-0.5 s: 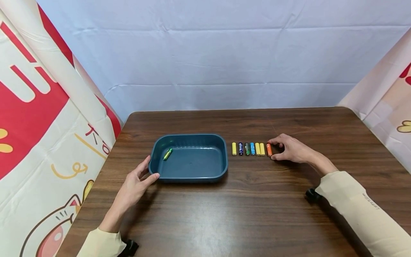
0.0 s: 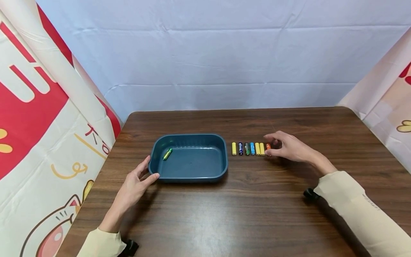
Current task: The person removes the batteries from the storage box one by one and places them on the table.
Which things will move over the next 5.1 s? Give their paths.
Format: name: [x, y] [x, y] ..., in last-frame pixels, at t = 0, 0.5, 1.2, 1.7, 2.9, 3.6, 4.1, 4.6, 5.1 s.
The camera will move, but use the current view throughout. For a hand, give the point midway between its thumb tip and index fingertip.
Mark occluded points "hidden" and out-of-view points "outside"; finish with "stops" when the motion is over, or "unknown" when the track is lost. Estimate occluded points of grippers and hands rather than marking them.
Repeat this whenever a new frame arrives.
green and yellow battery: [168, 154] [168, 154] [168, 154] [168, 154] [163, 159] [162, 159] [160, 159] [165, 148] [193, 139]
right hand: [269, 145] [231, 138] [186, 146] [177, 153] [168, 159] [166, 159] [165, 159] [170, 152] [199, 142]

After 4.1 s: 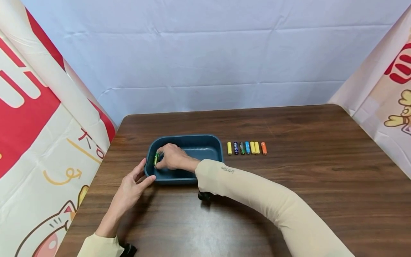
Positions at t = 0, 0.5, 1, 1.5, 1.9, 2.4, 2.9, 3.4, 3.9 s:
green and yellow battery: [156, 161] [161, 150] [189, 139] [239, 129] [263, 135] [271, 145] stops
right hand: [161, 161] [166, 153] [195, 143] [243, 133] [268, 137] [276, 146] stops

